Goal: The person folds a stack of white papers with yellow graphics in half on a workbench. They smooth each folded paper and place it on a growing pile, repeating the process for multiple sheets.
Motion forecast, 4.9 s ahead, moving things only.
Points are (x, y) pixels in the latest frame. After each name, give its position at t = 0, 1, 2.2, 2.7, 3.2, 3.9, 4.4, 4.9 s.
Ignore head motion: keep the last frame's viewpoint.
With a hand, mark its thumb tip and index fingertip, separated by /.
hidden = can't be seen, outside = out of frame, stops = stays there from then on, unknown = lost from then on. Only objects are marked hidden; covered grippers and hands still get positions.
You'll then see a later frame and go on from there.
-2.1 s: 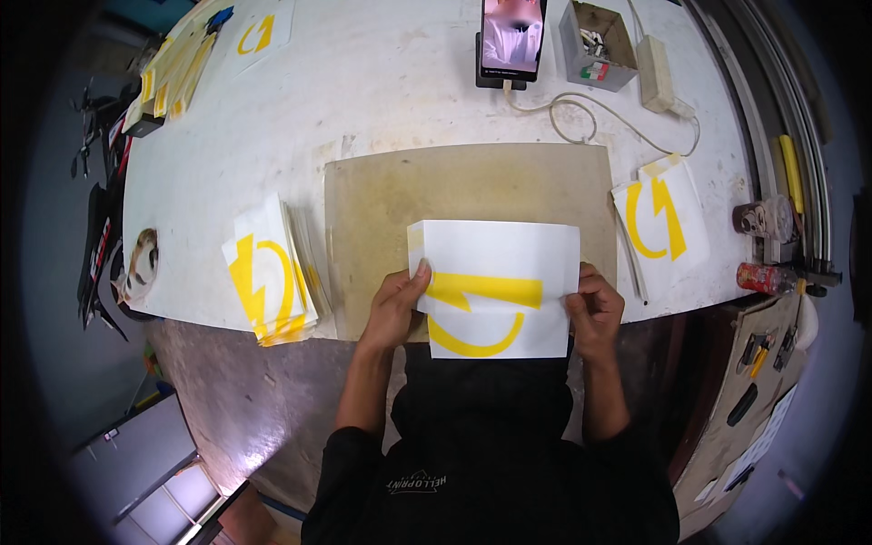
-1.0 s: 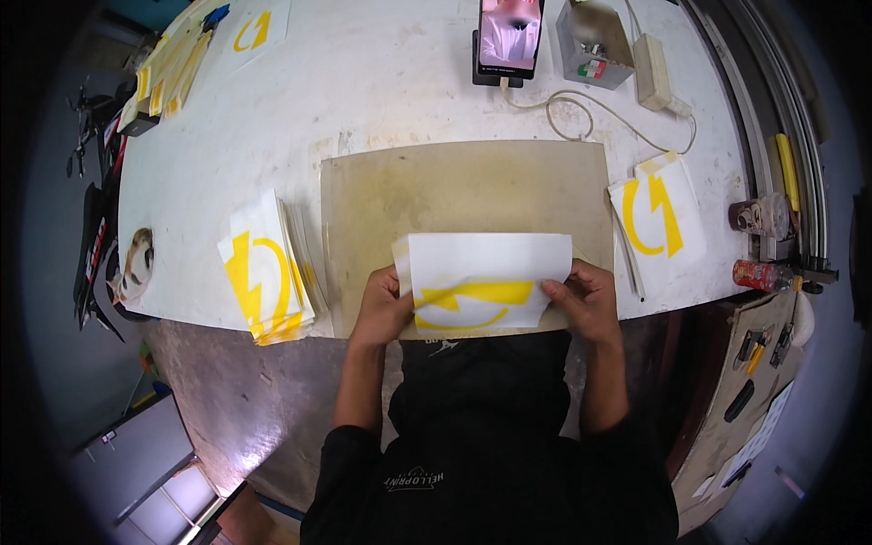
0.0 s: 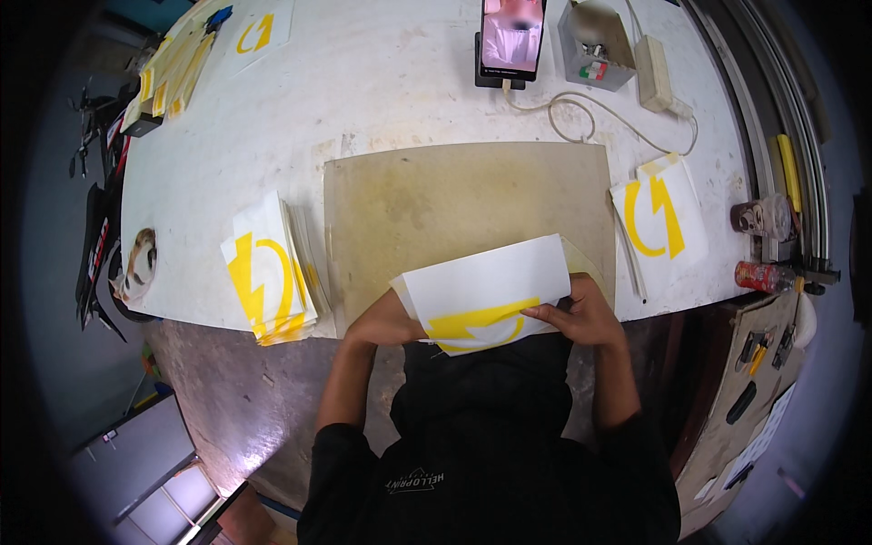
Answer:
white paper bag with yellow lightning logo: (484, 294) (475, 264) (471, 252) (465, 241) (466, 222) (461, 206) (459, 207) (464, 221)
left hand: (447, 328)/(452, 283) (412, 278)/(390, 251) (415, 244)/(436, 252) (440, 278)/(420, 220) (446, 266)/(409, 219) (467, 267)/(467, 239) (455, 273)/(462, 249) (452, 305)/(435, 257)
right hand: (526, 324)/(522, 294) (527, 271)/(526, 264) (530, 230)/(513, 234) (514, 283)/(516, 241) (509, 243)/(519, 227) (505, 268)/(504, 240) (503, 268)/(497, 250) (503, 281)/(500, 259)

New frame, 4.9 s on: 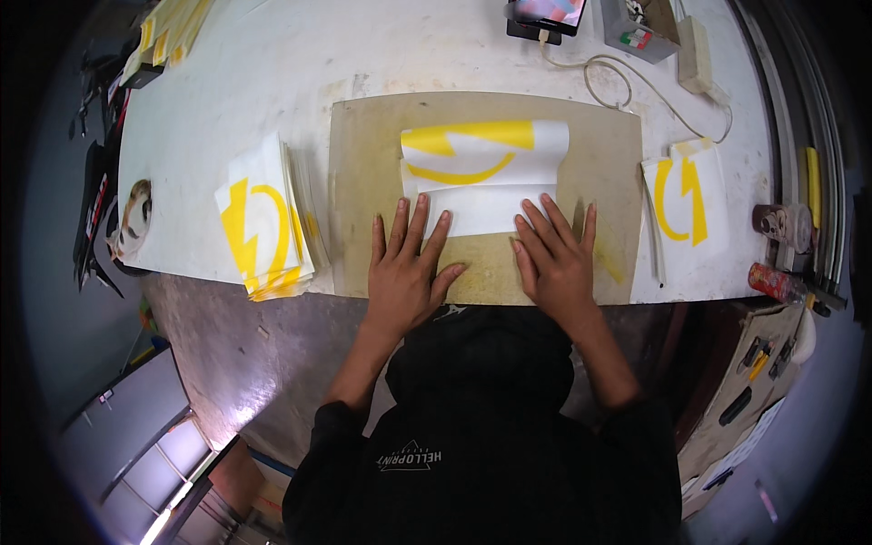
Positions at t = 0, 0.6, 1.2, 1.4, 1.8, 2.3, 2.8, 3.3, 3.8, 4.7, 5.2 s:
white paper bag with yellow lightning logo: (482, 177) (488, 173) (517, 178) (519, 175) (514, 176) (512, 179) (507, 182) (504, 182) (507, 199) (503, 193) (502, 194)
left hand: (462, 266)/(448, 212) (460, 265)/(451, 215) (484, 274)/(481, 228) (486, 278)/(476, 229) (478, 278)/(472, 239) (465, 243)/(452, 187) (456, 254)/(451, 125) (457, 252)/(451, 122) (472, 230)/(489, 205) (477, 259)/(479, 223) (477, 257)/(480, 222)
right hand: (519, 246)/(519, 222) (476, 269)/(475, 227) (474, 220)/(467, 180) (475, 206)/(473, 163) (471, 208)/(471, 158) (465, 211)/(466, 154) (493, 201)/(525, 125) (532, 279)/(562, 228) (549, 233)/(535, 204) (525, 261)/(529, 227) (525, 261)/(529, 227)

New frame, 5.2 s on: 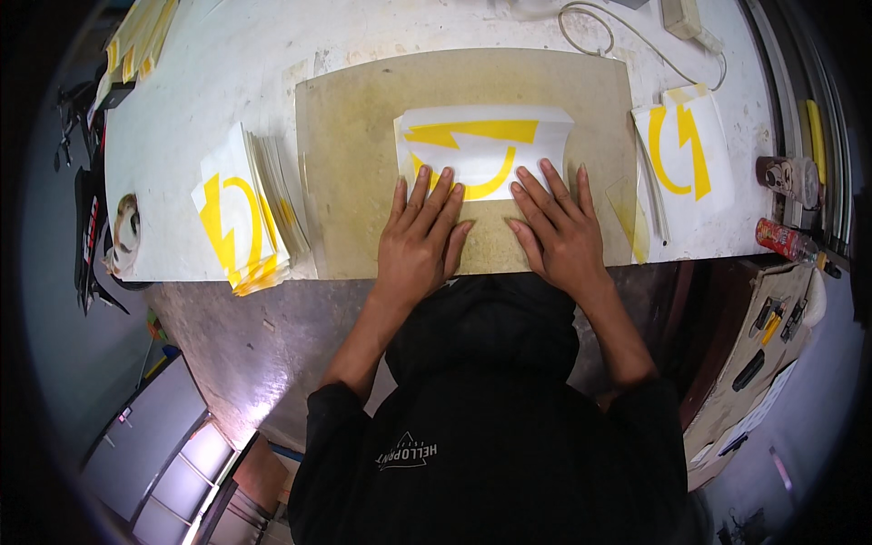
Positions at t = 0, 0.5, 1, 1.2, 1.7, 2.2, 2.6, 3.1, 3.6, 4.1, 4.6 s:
right hand: (514, 225)/(514, 188) (514, 225)/(515, 191) (504, 202)/(498, 182) (507, 202)/(497, 183) (544, 197)/(540, 176) (493, 161)/(489, 134) (463, 118)/(462, 105) (480, 171)/(493, 121) (613, 226)/(636, 212) (609, 233)/(626, 226) (534, 175)/(537, 145)

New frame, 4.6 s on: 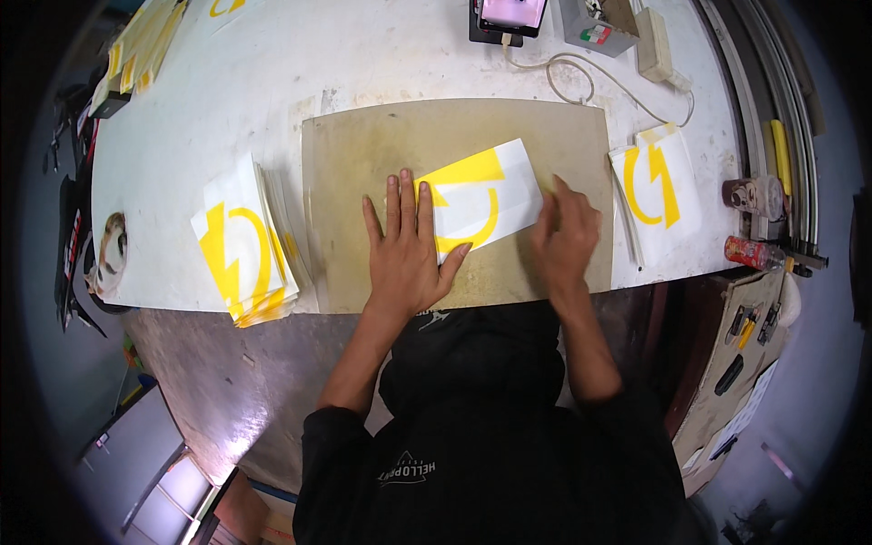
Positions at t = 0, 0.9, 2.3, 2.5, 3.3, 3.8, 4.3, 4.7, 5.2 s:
white paper bag with yellow lightning logo: (470, 200) (478, 206) (462, 196) (447, 159) (237, 234) stops
white paper bag with yellow lightning logo: (655, 187) (655, 187) (655, 187) (658, 185) (539, 192) (460, 244) (479, 253) stops
left hand: (464, 243)/(418, 187) (424, 149)/(465, 160) (480, 275)/(484, 233) (419, 232)/(415, 220) (354, 275)/(378, 224) (370, 256)/(404, 248) (404, 240)/(426, 246) (407, 240)/(424, 243) (394, 243)/(395, 227)
right hand: (523, 214)/(527, 187) (465, 224)/(448, 205) (578, 236)/(591, 209) (629, 226)/(647, 205) (548, 272)/(548, 263) (527, 235)/(527, 228) (545, 258)/(539, 249) (556, 251)/(524, 236) (547, 236)/(518, 232)

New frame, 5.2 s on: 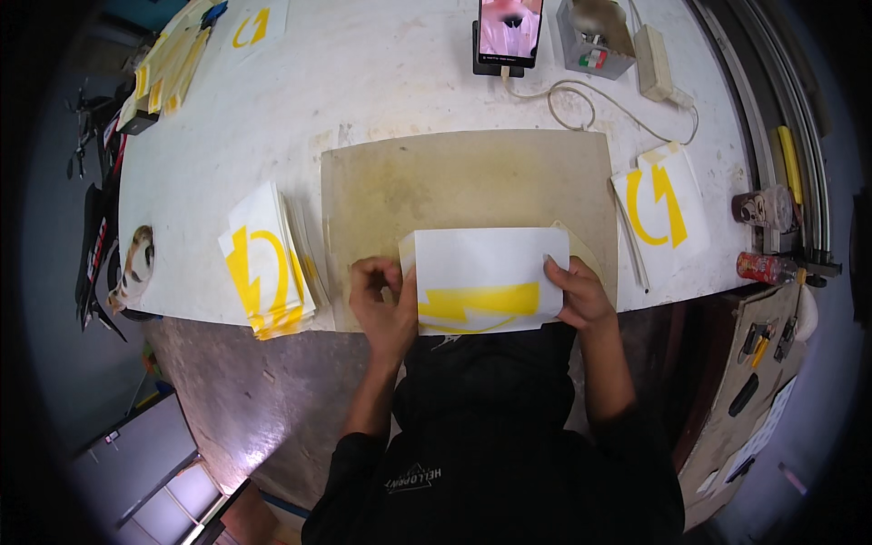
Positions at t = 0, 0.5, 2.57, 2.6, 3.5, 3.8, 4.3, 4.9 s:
white paper bag with yellow lightning logo: (486, 281) (481, 271) (470, 234) (470, 234) (476, 217) (471, 213) stops
left hand: (404, 268)/(406, 254) (413, 263)/(441, 229) (452, 322)/(449, 282) (454, 322)/(449, 281) (474, 312)/(463, 271) (476, 318)/(448, 267) (477, 318)/(447, 266) (467, 309)/(448, 269)
right hand: (550, 261)/(522, 258) (553, 242)/(524, 227) (471, 316)/(477, 289) (476, 315)/(483, 287) (449, 282)/(439, 252) (441, 243)/(437, 196) (435, 235)/(434, 189) (430, 236)/(425, 191)

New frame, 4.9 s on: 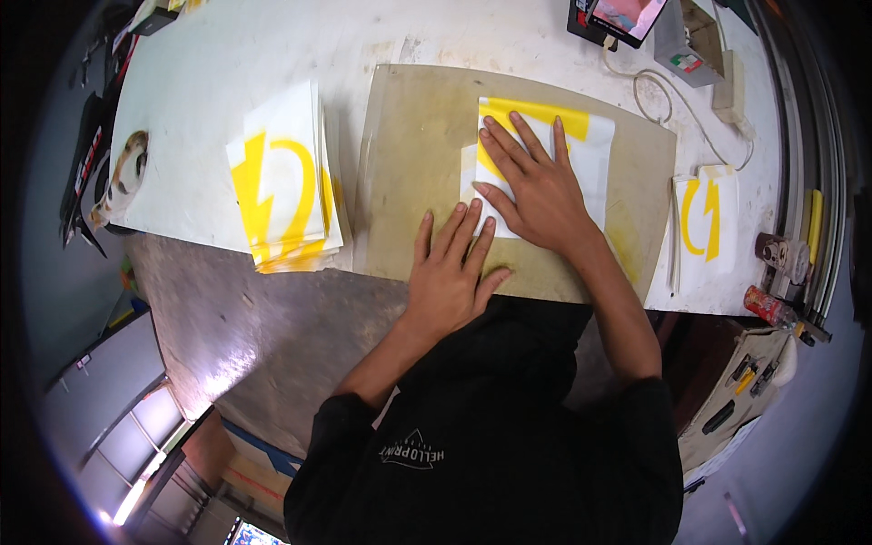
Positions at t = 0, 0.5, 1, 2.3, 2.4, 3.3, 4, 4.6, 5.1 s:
white paper bag with yellow lightning logo: (541, 169) (534, 171) (528, 171) (529, 192) (528, 193) (526, 188) (534, 194) stops
left hand: (501, 271)/(492, 224) (480, 235)/(487, 118) (473, 241)/(474, 110) (490, 252)/(498, 229) (494, 256)/(497, 231) (474, 233)/(480, 216) (486, 252)/(513, 228) (512, 229)/(521, 203) (512, 223)/(495, 158)
right hand: (482, 185)/(486, 135) (484, 178)/(482, 141) (525, 160)/(568, 115) (565, 251)/(563, 231) (562, 253)/(563, 232) (523, 240)/(526, 222) (586, 227)/(593, 205) (543, 169)/(544, 158) (510, 215)/(527, 165)

